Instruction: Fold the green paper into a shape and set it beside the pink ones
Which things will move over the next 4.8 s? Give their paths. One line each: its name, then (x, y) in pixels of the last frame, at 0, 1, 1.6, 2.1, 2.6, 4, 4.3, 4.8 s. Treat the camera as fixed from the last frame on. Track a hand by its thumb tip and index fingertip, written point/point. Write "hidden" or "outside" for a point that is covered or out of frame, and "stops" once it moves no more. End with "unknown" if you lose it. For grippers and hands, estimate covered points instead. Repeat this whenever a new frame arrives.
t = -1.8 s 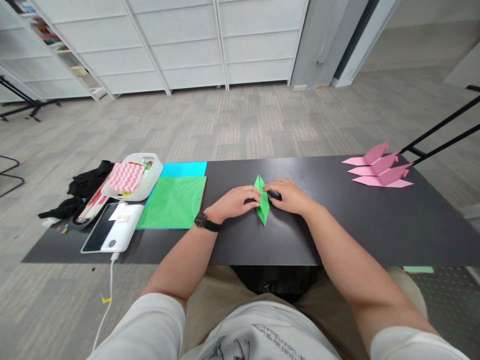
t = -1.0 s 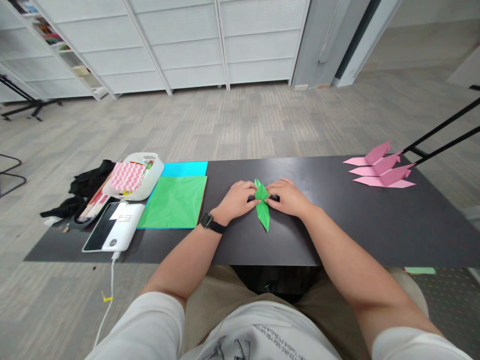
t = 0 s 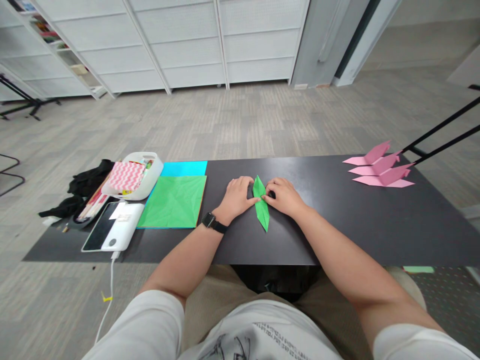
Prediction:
green origami crane: (261, 201) (261, 202) (261, 202) (260, 202) (260, 202) (264, 192) (266, 193) (262, 184)
left hand: (257, 199)/(254, 186) (258, 201)/(255, 199) (258, 198)/(254, 197) (257, 200)/(252, 198) (257, 202)/(252, 191) (252, 187)/(255, 189) (253, 188)/(256, 190) (254, 185)/(256, 185)
right hand: (263, 196)/(266, 197) (263, 197)/(259, 192) (262, 197)/(259, 192) (262, 198)/(259, 192) (262, 193)/(261, 188) (266, 189)/(264, 187) stops

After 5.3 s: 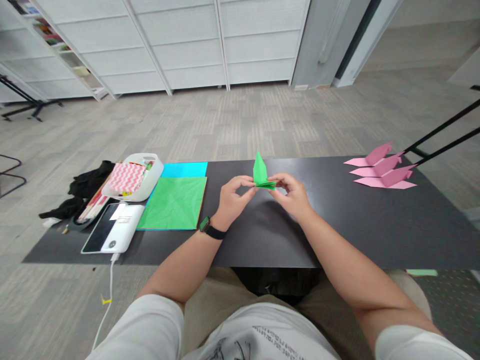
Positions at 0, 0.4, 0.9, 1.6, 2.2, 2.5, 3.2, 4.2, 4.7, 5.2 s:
green origami crane: (262, 178) (264, 175) (260, 179) (256, 191) (256, 193) (266, 178) (266, 179) (263, 181) (256, 181) (262, 195)
left hand: (256, 188)/(253, 189) (257, 188)/(251, 178) (257, 186)/(253, 184) (257, 185)/(254, 187) (257, 185)/(250, 189) (264, 194)/(259, 191) (261, 191)/(257, 189) (255, 183)/(254, 186) (248, 178)/(247, 182) (256, 187)/(256, 189)
right hand: (267, 189)/(268, 181) (266, 189)/(267, 184) (263, 191)/(265, 189) (262, 196)/(264, 198) (259, 200)/(267, 202) (264, 189)/(273, 192) (264, 188)/(270, 192) (264, 192)/(269, 194) (270, 190)/(264, 177) (267, 194)/(268, 194)

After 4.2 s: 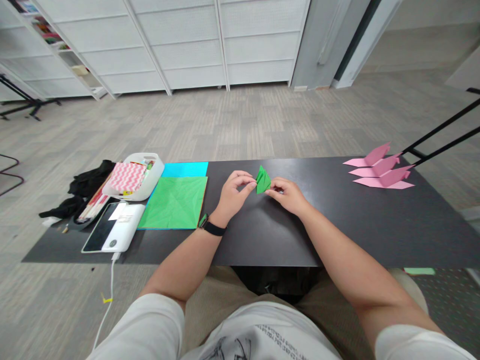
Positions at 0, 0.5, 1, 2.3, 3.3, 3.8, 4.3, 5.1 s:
green origami crane: (263, 181) (257, 181) (262, 195) (262, 198) (262, 203) (262, 204) (261, 203) (257, 203)
left hand: (255, 183)/(254, 185) (249, 178)/(248, 182) (257, 187)/(257, 188) (259, 192)/(256, 193) (261, 197)/(260, 195) (262, 196)/(260, 196) stops
right hand: (264, 191)/(270, 194) (270, 190)/(264, 177) (267, 194)/(268, 194) (275, 185)/(269, 180) (273, 189)/(271, 188) (273, 189)/(272, 189) (270, 188)/(272, 188) (268, 192)/(268, 193)

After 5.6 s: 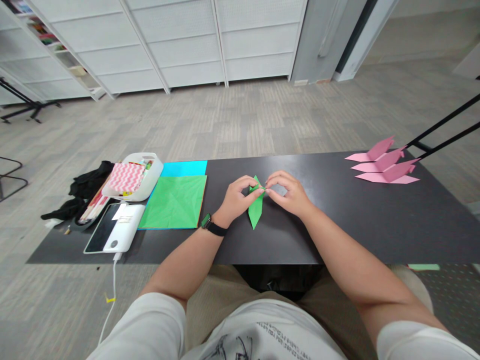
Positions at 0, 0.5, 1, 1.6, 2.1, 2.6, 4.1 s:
green origami crane: (256, 201) (255, 199) (260, 200) (261, 199) (259, 199) (265, 195) (410, 189)
left hand: (264, 190)/(259, 192) (264, 190)/(260, 192) (262, 188)/(258, 191) (261, 187)/(257, 192) (249, 179)/(258, 174) (248, 177)/(251, 177) (247, 181)/(248, 179)
right hand: (267, 189)/(267, 190) (266, 190)/(267, 191) (263, 197)/(263, 195) (263, 195)/(264, 195) (264, 198)/(265, 196) (269, 195)/(269, 193) (413, 193)/(415, 194)

